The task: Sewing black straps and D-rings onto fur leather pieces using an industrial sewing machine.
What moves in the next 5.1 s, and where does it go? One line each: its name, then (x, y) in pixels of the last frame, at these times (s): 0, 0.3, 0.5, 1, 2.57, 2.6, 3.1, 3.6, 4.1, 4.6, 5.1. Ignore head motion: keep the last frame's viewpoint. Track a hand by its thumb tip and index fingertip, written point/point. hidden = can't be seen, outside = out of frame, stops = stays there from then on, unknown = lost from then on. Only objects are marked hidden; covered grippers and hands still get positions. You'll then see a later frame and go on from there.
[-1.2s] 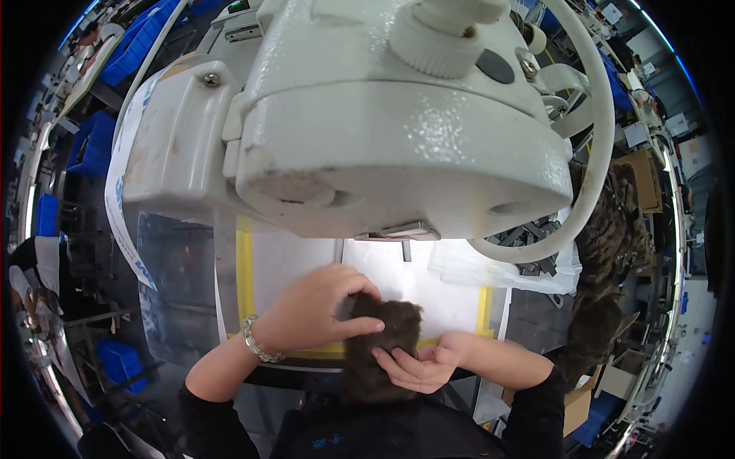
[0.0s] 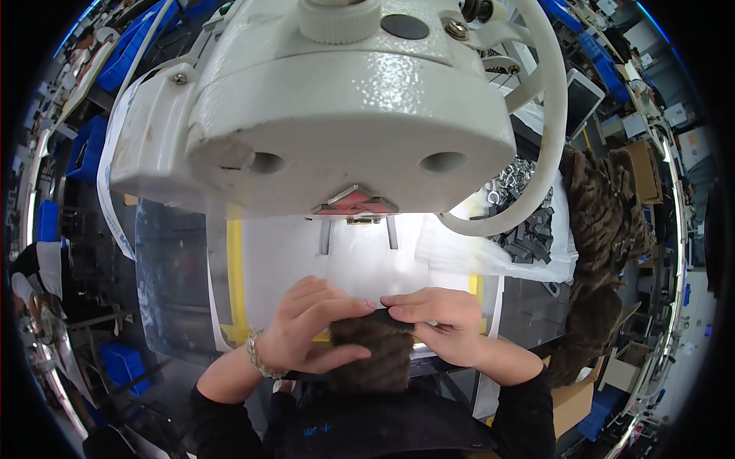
brown fur strip with black backing: (372, 349) (370, 353) (370, 352) (369, 354) (369, 326) (370, 326) (368, 330) (368, 329) (365, 307) stops
left hand: (364, 339)/(368, 307) (359, 326)/(361, 325) (355, 328)/(354, 331) (347, 330)/(341, 337) (334, 303)/(344, 292) (334, 303)/(345, 292) (352, 307)/(349, 298) (350, 309)/(352, 294) (344, 262)/(351, 251) (342, 245)/(346, 236) (340, 243)/(341, 241)
right hand: (404, 321)/(389, 311) (408, 321)/(392, 317) (410, 320)/(394, 316) (404, 322)/(393, 320) (404, 297)/(385, 276) (402, 297)/(386, 278) (386, 304)/(385, 297) (392, 304)/(390, 299) (387, 267)/(384, 258) (392, 251)/(385, 241) (392, 251)/(384, 241)

